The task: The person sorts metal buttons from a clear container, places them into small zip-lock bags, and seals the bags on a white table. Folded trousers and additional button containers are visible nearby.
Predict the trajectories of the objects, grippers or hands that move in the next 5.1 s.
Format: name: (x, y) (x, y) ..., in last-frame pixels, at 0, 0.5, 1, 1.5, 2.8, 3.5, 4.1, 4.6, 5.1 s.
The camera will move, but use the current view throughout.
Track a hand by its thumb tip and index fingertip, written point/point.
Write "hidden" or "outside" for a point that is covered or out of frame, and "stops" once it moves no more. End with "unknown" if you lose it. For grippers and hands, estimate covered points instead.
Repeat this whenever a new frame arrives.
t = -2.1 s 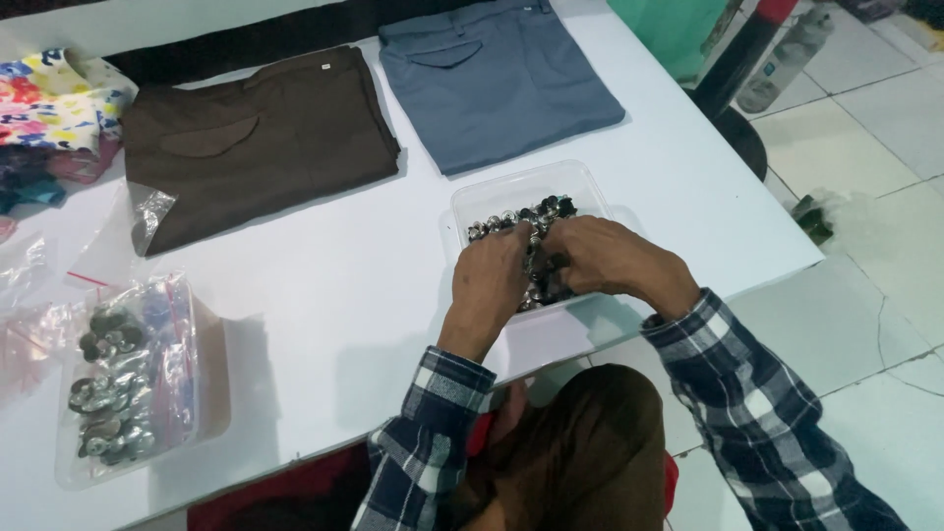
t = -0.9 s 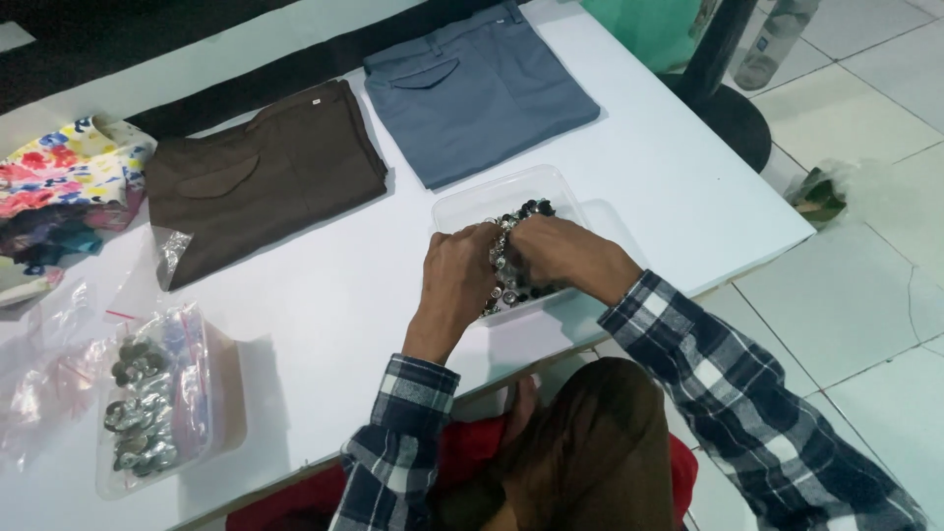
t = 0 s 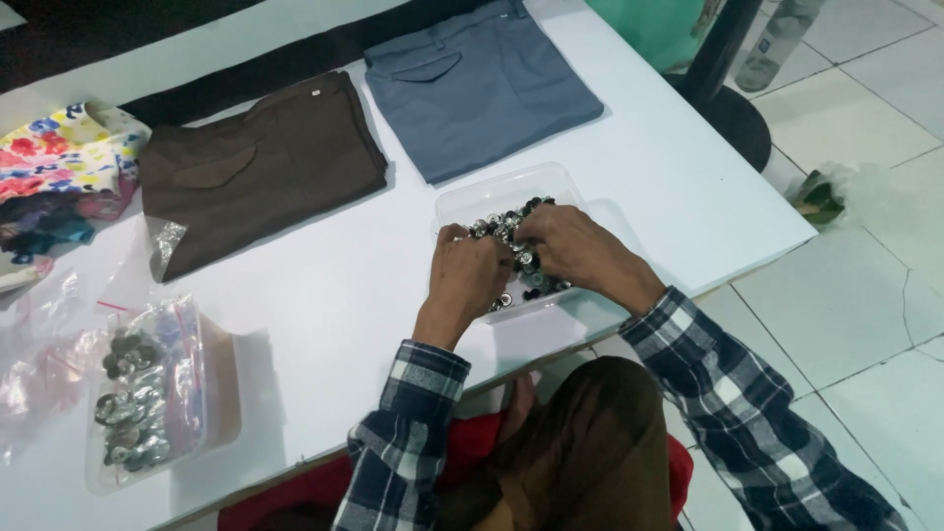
left hand: (501, 273)/(507, 271) (499, 265)/(504, 262) (505, 251)/(509, 247) (513, 252)/(506, 237) (449, 231)/(458, 187) (485, 236)/(489, 222) (504, 245)/(507, 235) (495, 245)/(501, 235) (488, 232)/(489, 223)
right hand: (537, 247)/(515, 241) (535, 252)/(522, 249) (524, 246)/(504, 234) (527, 242)/(508, 230) (511, 269)/(509, 262) (524, 250)/(508, 236) (515, 248)/(505, 230) (529, 270)/(513, 257) (517, 267)/(502, 261)

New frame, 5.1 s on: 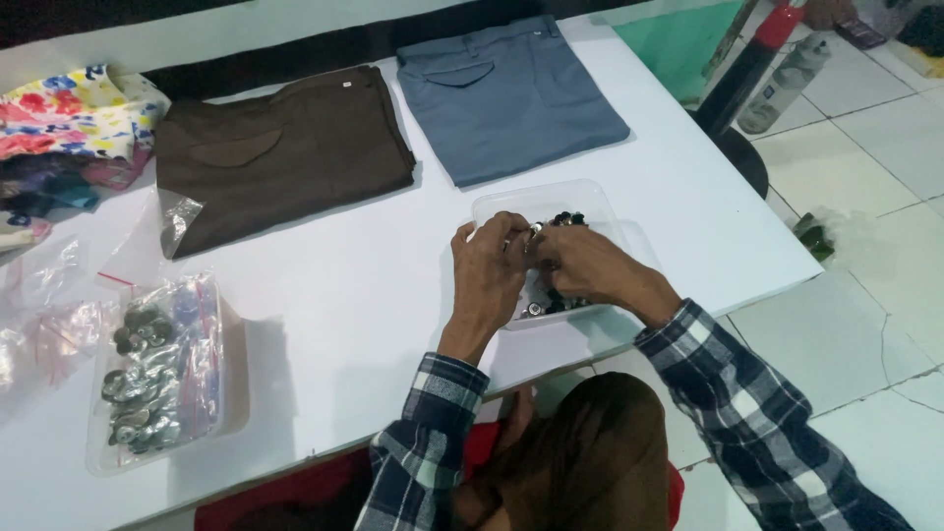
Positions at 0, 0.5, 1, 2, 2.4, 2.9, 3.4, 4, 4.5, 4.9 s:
dark round metal button: hidden hidden (525, 236) (520, 221) (375, 276) (362, 315) stops
dark round metal button: hidden hidden (545, 231) (537, 218) (392, 270) (378, 311) stops
left hand: (524, 238)/(527, 229) (521, 243)/(524, 235) (522, 245)/(527, 237) (518, 225)/(515, 218) (368, 279)/(368, 272) (357, 321)/(360, 312) (359, 325)/(362, 313) (361, 323)/(359, 307) stops
right hand: (547, 275)/(530, 268) (558, 265)/(543, 263) (549, 236)/(543, 250) (537, 210)/(533, 225) (387, 278)/(402, 274) (365, 310)/(380, 303) (369, 321)/(368, 312) (379, 316)/(368, 311) (380, 307)/(371, 303) (376, 308)/(367, 303)

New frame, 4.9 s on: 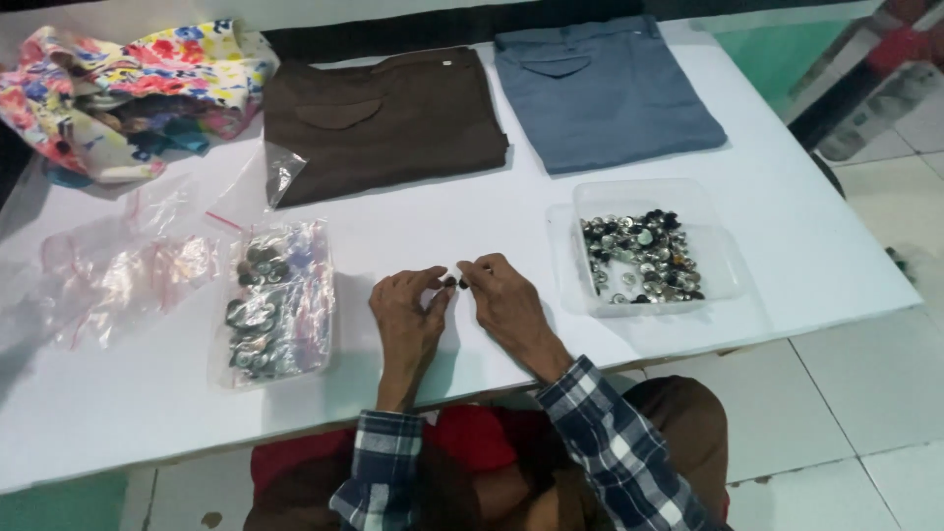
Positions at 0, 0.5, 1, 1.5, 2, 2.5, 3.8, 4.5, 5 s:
left hand: (448, 291)/(445, 272) (451, 281)/(451, 267) (594, 268)/(616, 248) (602, 232)/(622, 217) (593, 240)/(614, 228) (595, 233)/(617, 215) (603, 242)/(604, 249) (600, 242)/(622, 239) (608, 232)/(630, 222)
right hand: (470, 276)/(460, 271) (500, 320)/(489, 309) (627, 243)/(617, 236) (633, 230)/(618, 229) (662, 248)/(650, 247) (635, 239)/(624, 232) (656, 250)/(652, 245) (691, 286)/(671, 286) (672, 289)/(660, 287)

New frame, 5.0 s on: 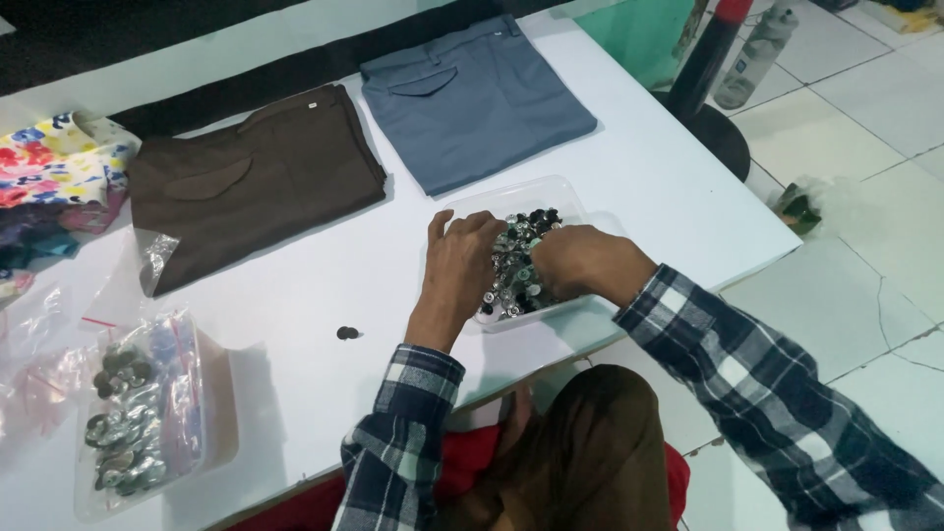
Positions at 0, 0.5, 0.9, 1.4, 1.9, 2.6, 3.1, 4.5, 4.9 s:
dark round metal button: hidden hidden hidden hidden hidden hidden hidden (467, 247) (347, 348)
small dark metal button: hidden hidden hidden hidden hidden hidden hidden (473, 242) (366, 338)
left hand: (484, 245)/(505, 230) (489, 238)/(500, 229) (481, 251)/(501, 236) (477, 244)/(493, 223) (496, 252)/(502, 231) (498, 256)/(511, 253) (497, 258)/(508, 253) (458, 260)/(465, 245) (342, 357)/(340, 349)
right hand: (564, 285)/(555, 285) (570, 238)/(555, 235) (535, 249)/(527, 250) (527, 222)/(516, 223) (534, 253)/(529, 250) (556, 252)/(553, 250) (563, 253)/(555, 251) (473, 249)/(459, 230) (363, 348)/(352, 333)

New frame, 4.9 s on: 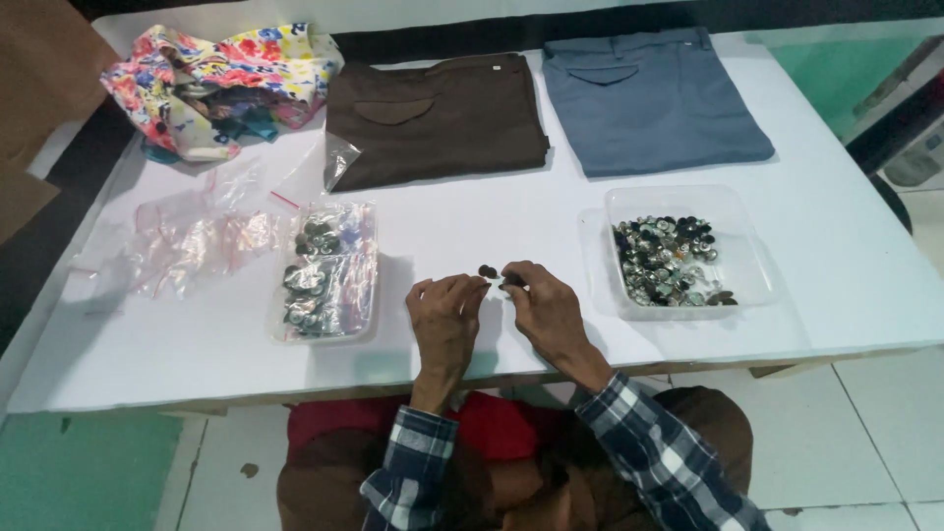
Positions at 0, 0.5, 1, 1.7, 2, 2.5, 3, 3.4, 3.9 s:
left hand: (483, 291)/(485, 283) (481, 292)/(477, 266) (482, 291)/(478, 265) (574, 274)/(572, 258) (642, 279)/(661, 273) (647, 257)/(655, 260) (658, 248)/(667, 239) (643, 263)/(664, 255) (648, 263)/(668, 252)
right hand: (509, 287)/(505, 271) (499, 286)/(499, 262) (497, 285)/(498, 258) (615, 263)/(612, 253) (715, 298)/(692, 283) (694, 247)/(685, 241) (703, 251)/(685, 240) (705, 267)/(691, 260) (701, 266)/(688, 259)

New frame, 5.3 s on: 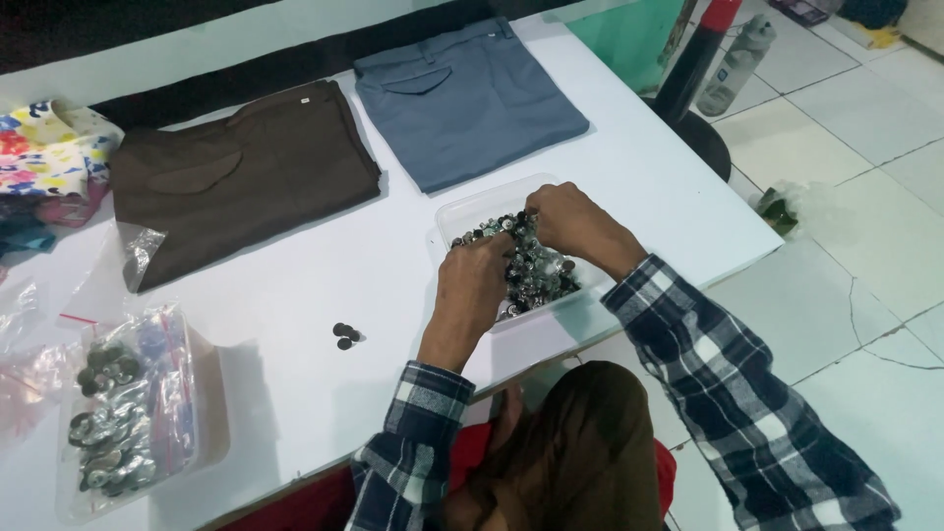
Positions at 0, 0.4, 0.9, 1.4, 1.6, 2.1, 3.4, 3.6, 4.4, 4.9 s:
left hand: (496, 266)/(510, 255) (496, 268)/(514, 259) (498, 268)/(512, 260) (498, 267)/(510, 264) (498, 267)/(510, 264) (495, 271)/(510, 261) (495, 274)/(507, 265) (494, 272)/(508, 264) (499, 262)/(508, 251) (503, 247)/(506, 239)
right hand: (546, 211)/(530, 216) (536, 198)/(519, 207) (539, 214)/(531, 219) (550, 209)/(534, 212) (540, 229)/(533, 230) (550, 240)/(543, 234) (556, 239)/(546, 240) (549, 233)/(543, 236) (529, 232)/(517, 228) (521, 239)/(510, 228)

